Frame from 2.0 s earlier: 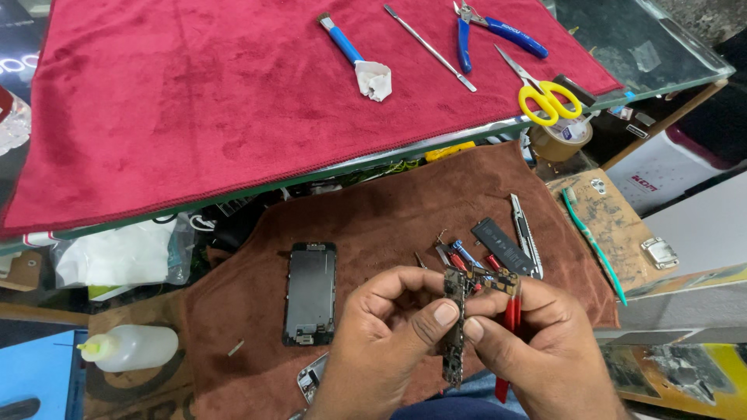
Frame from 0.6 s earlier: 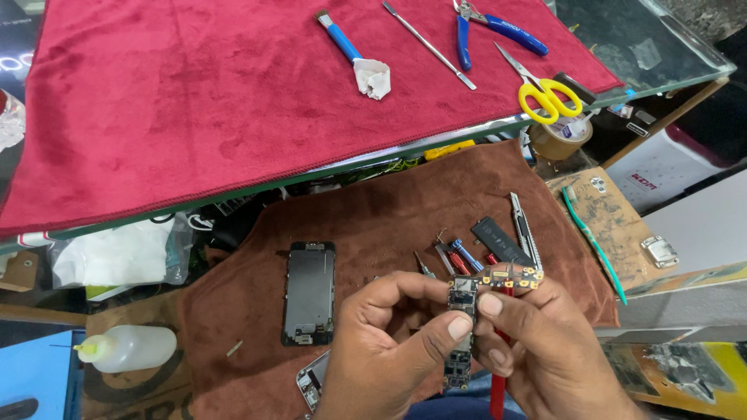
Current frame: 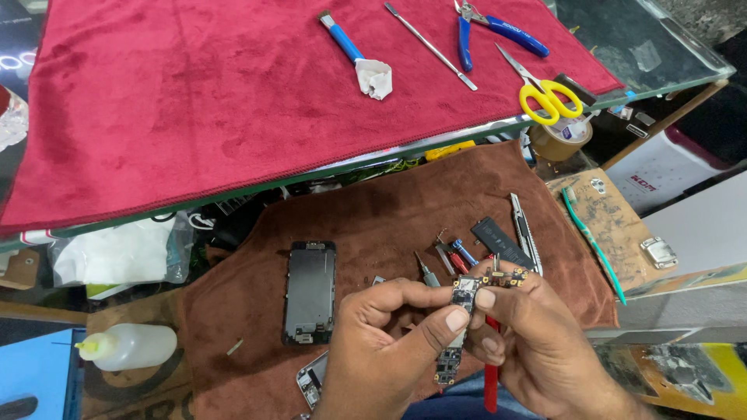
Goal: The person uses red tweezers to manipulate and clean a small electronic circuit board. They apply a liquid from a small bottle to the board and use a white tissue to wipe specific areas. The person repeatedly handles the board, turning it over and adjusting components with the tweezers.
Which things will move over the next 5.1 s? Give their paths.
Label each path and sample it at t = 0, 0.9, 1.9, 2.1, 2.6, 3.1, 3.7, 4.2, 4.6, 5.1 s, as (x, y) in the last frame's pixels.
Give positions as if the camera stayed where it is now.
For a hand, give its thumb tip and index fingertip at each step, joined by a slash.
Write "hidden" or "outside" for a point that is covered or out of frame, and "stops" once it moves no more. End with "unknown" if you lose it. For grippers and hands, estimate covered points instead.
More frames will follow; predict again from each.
small phone circuit board: (458, 325) (393, 266) (474, 318) (474, 319) (460, 329) (474, 336) (448, 331) (453, 335) (449, 334) (451, 307)
red tweezers: (491, 362) (531, 222) (508, 226) stops
left hand: (454, 315)/(460, 303) (394, 275)/(389, 233) (460, 345)/(463, 277) (460, 347)/(469, 280) (448, 299)/(448, 309) (443, 307)/(467, 316) (435, 292)/(436, 286) (433, 292)/(442, 296) (426, 288)/(441, 291) (438, 300)/(446, 272)
right hand: (485, 294)/(483, 295) (535, 228)/(544, 211) (519, 255)/(509, 232) (525, 258)/(512, 239) (524, 288)/(532, 274) (525, 282)/(527, 267) (498, 292)/(501, 271) (493, 287)/(489, 269) (493, 284)/(488, 270) (514, 271)/(508, 256)

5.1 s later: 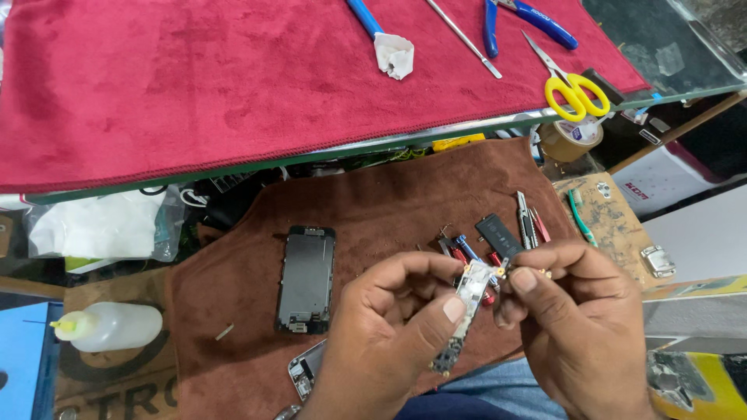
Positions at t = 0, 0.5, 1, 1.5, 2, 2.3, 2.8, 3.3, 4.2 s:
small phone circuit board: (463, 313) (455, 316) (458, 336) (462, 336) (458, 334) (458, 335) (430, 321) (315, 227) (287, 207)
left hand: (456, 307)/(462, 277) (436, 320)/(459, 303) (441, 342)/(465, 311) (440, 343)/(463, 316) (442, 341)/(469, 320) (445, 341)/(466, 320) (459, 322)/(447, 311) (308, 223)/(315, 212) (233, 210)/(285, 187)
right hand: (530, 280)/(524, 264) (534, 310)/(545, 300) (528, 327)/(518, 290) (533, 326)/(520, 292) (527, 322)/(515, 292) (525, 323)/(513, 291) (498, 313)/(495, 284) (552, 204)/(554, 202) (287, 393)/(269, 349)

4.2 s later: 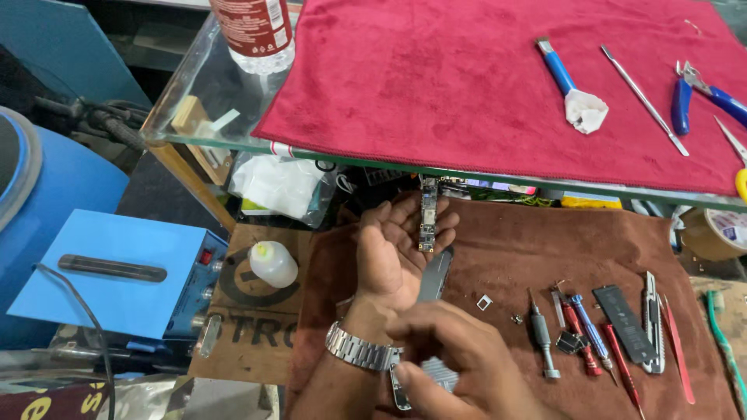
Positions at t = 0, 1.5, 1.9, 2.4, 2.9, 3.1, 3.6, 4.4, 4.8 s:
small phone circuit board: (428, 212) (490, 237) (527, 300) (557, 311) (561, 312) (560, 312) (579, 327) (612, 357) (538, 305)
small plastic bottle with yellow nozzle: (272, 264) (585, 365) (651, 365) (644, 345) (722, 343) (724, 341) (719, 340) (732, 346) (719, 330)
left hand: (385, 201)/(431, 194) (471, 220)/(499, 221) (516, 280)/(543, 275) (561, 311)/(578, 301) (568, 313)/(583, 318) (571, 312)/(583, 320) (591, 340)/(602, 324) (595, 350)/(621, 335) (555, 302)/(560, 285)
right hand: (406, 375)/(397, 330) (643, 364)/(591, 331) (698, 372)/(637, 339) (689, 347)/(624, 330) outside/(726, 329) outside/(718, 331) outside/(713, 334) outside/(712, 341) (695, 335)/(704, 329)

